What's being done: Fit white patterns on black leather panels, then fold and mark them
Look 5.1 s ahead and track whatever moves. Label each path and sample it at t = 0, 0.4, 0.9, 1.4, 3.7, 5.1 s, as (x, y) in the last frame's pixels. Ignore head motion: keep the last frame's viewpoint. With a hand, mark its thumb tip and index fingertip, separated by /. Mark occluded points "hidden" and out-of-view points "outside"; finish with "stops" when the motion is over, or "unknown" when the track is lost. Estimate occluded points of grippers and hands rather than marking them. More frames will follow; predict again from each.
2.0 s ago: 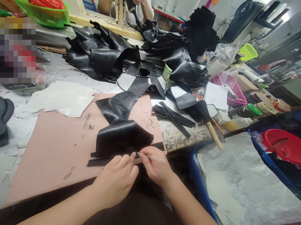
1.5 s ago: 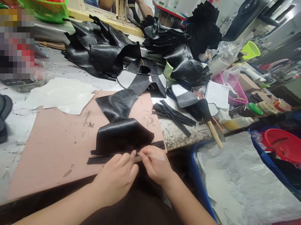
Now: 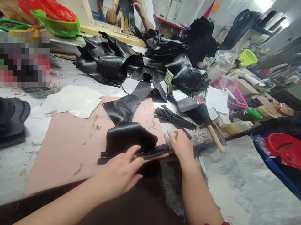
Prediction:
black leather panel: (128, 125) (128, 132) (123, 147) (103, 165) (119, 150) (106, 197)
thin black strip: (137, 156) (135, 164) hidden hidden outside (119, 152)
left hand: (133, 169)/(136, 167) (107, 150)/(104, 140) (119, 165)/(117, 152) (84, 197)/(94, 176) outside (100, 178)/(106, 169)
right hand: (173, 132)/(176, 135) (125, 173)/(116, 166) (145, 170)/(142, 170) (139, 178)/(130, 181) (110, 140)/(103, 135) (108, 181)/(114, 189)

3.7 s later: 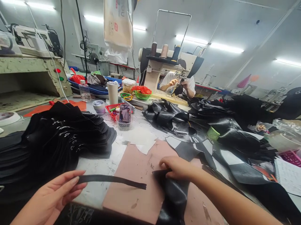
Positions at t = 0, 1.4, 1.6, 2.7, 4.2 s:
black leather panel: (174, 194) outside outside outside outside
thin black strip: (108, 179) (188, 196) (189, 201) (188, 202) (198, 206)
left hand: (84, 178)/(82, 169) (175, 215)/(174, 208) (175, 212)/(176, 208) (178, 221)/(176, 213) outside
right hand: (168, 177)/(161, 170) (180, 223)/outside (182, 223)/outside outside outside

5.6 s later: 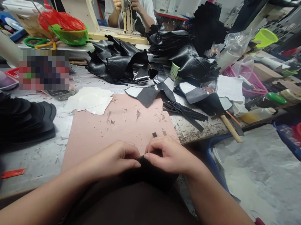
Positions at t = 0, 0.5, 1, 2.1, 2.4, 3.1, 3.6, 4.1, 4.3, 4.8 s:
black leather panel: (148, 174) (150, 171) (147, 166) (148, 167) (145, 168) (145, 165) (141, 162) stops
thin black strip: (149, 153) (148, 152) (148, 147) (150, 147) (150, 146) (151, 145) (147, 140) stops
left hand: (138, 164)/(136, 168) (140, 163)/(138, 167) (142, 156)/(138, 158) (147, 155)/(145, 157) (151, 153)/(145, 154) (149, 151)/(150, 151) (146, 146)/(144, 149) (144, 148)/(148, 148) (144, 148)/(148, 147) (145, 145)/(144, 149)
right hand: (148, 156)/(149, 161) (151, 154)/(158, 162) (153, 152)/(159, 157) (153, 151)/(157, 159) (153, 151)/(158, 159) (155, 148)/(159, 152) (152, 144)/(149, 150) (150, 144)/(156, 149) (149, 144)/(155, 149) (150, 148)/(153, 149)

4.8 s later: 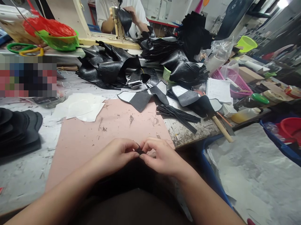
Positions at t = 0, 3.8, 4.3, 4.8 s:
right hand: (143, 156)/(147, 158) (172, 113)/(171, 111) (184, 108)/(180, 105) (137, 147)/(126, 140)

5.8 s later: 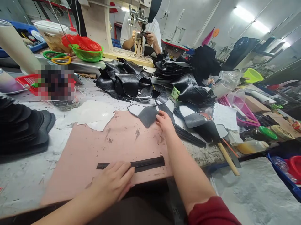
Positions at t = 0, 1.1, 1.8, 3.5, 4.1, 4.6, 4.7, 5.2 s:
black leather panel: (150, 114) (142, 135) (135, 137) (142, 143) (140, 141) stops
thin black strip: (132, 164) (121, 174) (121, 174) (125, 169) hidden hidden hidden hidden
thin black strip: (134, 169) (121, 180) stops
left hand: (130, 178)/(134, 172) (121, 125)/(133, 129) (118, 138)/(118, 145) (118, 193)/(119, 183) (125, 197)/(121, 181) (131, 198)/(128, 171) (133, 198)/(127, 172) (137, 198)/(135, 168)
right hand: (158, 116)/(158, 112) (131, 129)/(127, 109) (132, 148)/(135, 153) (127, 166)/(128, 161) (140, 162)/(146, 151) (145, 165)/(145, 158) (145, 166)/(144, 159) (146, 167)/(145, 162)

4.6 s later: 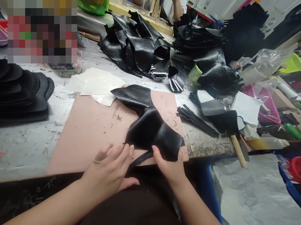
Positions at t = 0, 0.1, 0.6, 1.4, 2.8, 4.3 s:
black leather panel: (150, 122) (151, 122) (150, 121) (148, 118) (149, 129) (150, 131)
thin black strip: (144, 156) (144, 156) (144, 156) (144, 156) (131, 162) (139, 165)
left hand: (139, 177)/(136, 151) (141, 177)/(135, 151) (145, 177)/(143, 148) (146, 173)/(149, 149) (141, 170)/(136, 161) (152, 165)/(146, 153)
right hand: (155, 147)/(155, 140) (155, 148)/(155, 141) (155, 148)/(155, 143) (159, 142)/(159, 131) (153, 163)/(153, 158) (157, 162)/(154, 167)

